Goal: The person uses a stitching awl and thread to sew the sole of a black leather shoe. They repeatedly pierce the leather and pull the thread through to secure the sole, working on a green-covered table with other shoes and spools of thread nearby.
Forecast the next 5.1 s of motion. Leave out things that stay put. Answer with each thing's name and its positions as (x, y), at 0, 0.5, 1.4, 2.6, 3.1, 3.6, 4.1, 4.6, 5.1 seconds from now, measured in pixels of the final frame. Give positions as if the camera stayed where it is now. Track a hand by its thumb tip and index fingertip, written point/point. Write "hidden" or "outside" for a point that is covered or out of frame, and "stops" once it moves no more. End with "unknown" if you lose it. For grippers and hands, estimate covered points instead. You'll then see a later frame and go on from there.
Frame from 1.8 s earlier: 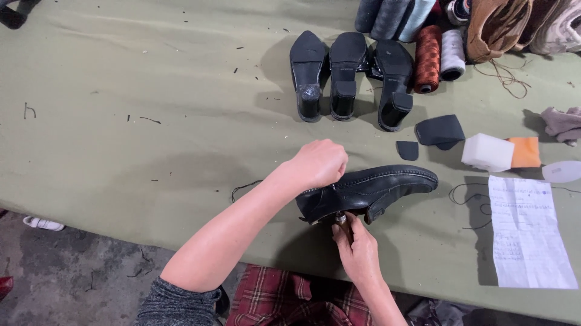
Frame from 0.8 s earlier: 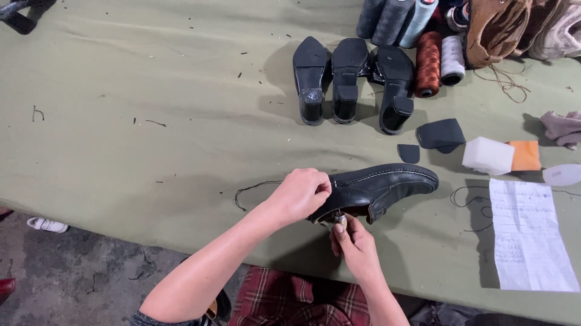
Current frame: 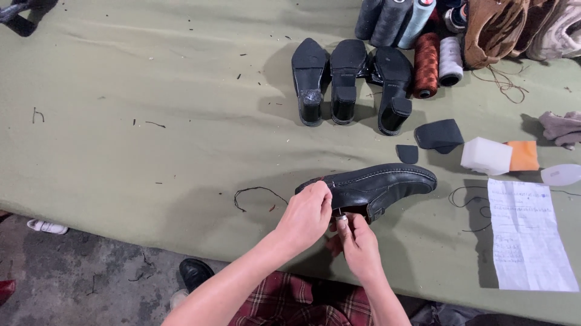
black leather loafer: (367, 188) (365, 188) (370, 195) (369, 186) (368, 186) (369, 188) (368, 196) (366, 200) (364, 202)
wooden-handled stitching awl: (343, 226) (346, 223) (333, 218) (340, 200) (340, 196) (342, 198) (344, 212) (340, 222) (341, 222)
left hand: (322, 201)/(322, 205) (332, 209)/(328, 206) (326, 191)/(328, 194) (324, 172)/(325, 169) (326, 167)/(327, 166) (327, 169)/(328, 167) (327, 186)/(326, 181) (317, 193)/(321, 195) (318, 193)/(322, 190)
right hand: (342, 221)/(337, 226) (340, 222)/(350, 216) (333, 213)/(324, 215) (335, 197)/(336, 201) (334, 194)/(341, 190) (336, 201)/(347, 193) (340, 212)/(342, 205) (343, 215)/(341, 231) (338, 217)/(334, 228)

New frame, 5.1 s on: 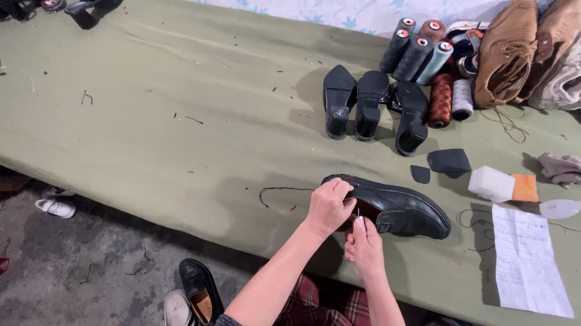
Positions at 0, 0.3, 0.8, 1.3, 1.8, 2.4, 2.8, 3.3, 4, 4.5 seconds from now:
black leather loafer: (385, 206) (386, 205) (386, 204) (388, 204) (387, 205) (387, 206) (386, 198) (386, 188) (387, 191) (386, 193)
wooden-handled stitching awl: (360, 225) (361, 222) (357, 224) (360, 224) (359, 224) (359, 224) (363, 214) (367, 192) (367, 197) (364, 198)
left hand: (343, 195)/(347, 192) (343, 194)/(347, 191) (344, 193)/(348, 190) (342, 192)/(349, 190) (348, 190)/(352, 184) (347, 188)/(351, 178) (349, 177)/(352, 173) (341, 165)/(348, 169) stops
right hand: (357, 219)/(353, 230) (355, 226)/(364, 217) (363, 220)/(350, 223) (355, 227)/(364, 218) (363, 220)/(348, 217) (359, 220)/(349, 220) (358, 212)/(363, 208) (360, 201)/(370, 200) (368, 193)/(363, 196) (360, 204)/(369, 204)

